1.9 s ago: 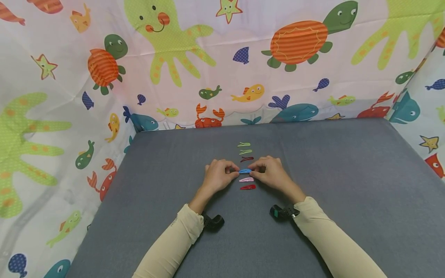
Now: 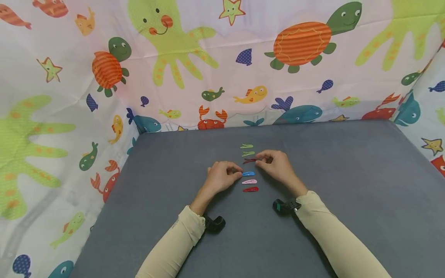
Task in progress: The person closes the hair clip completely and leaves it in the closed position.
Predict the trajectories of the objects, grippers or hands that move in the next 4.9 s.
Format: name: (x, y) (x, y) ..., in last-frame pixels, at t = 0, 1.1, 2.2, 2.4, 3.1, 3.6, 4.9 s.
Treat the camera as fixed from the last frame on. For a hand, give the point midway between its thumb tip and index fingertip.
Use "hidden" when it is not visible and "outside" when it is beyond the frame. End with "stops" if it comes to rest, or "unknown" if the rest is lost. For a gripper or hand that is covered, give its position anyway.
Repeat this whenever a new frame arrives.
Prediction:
left hand: (244, 172) (242, 160) (246, 160) (246, 161) (246, 162) (246, 165) (246, 166)

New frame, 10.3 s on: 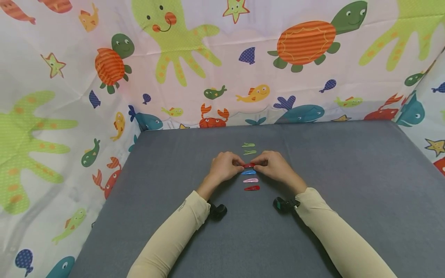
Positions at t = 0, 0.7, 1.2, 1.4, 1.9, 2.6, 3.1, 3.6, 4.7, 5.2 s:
left hand: (246, 166) (245, 166) (245, 166) (245, 167) (244, 165) (242, 159) (242, 155) (243, 153) stops
right hand: (254, 165) (254, 165) (254, 165) (255, 164) (257, 160) (258, 154) (257, 152) (255, 151) (254, 154) (252, 154)

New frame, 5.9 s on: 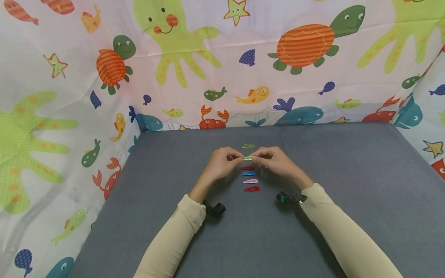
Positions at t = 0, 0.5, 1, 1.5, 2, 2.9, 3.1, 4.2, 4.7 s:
lime green hair clip: (248, 158) (248, 162) (248, 165) (249, 166) (248, 165) (248, 163) (248, 164) (248, 164) (249, 178)
left hand: (245, 159) (245, 163) (246, 166) (247, 167) (245, 166) (244, 164) (244, 164) (243, 164) (245, 179)
right hand: (252, 159) (253, 162) (254, 165) (254, 168) (252, 166) (253, 164) (253, 164) (254, 164) (255, 179)

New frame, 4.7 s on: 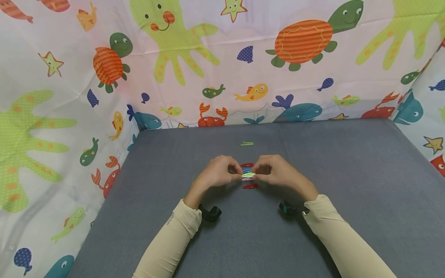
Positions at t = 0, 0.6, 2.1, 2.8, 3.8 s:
lime green hair clip: (248, 175) (251, 190) (251, 193) stops
left hand: (243, 176) (246, 193) (246, 193) (241, 177) (236, 155)
right hand: (254, 176) (256, 192) (257, 193) (259, 174) (260, 154)

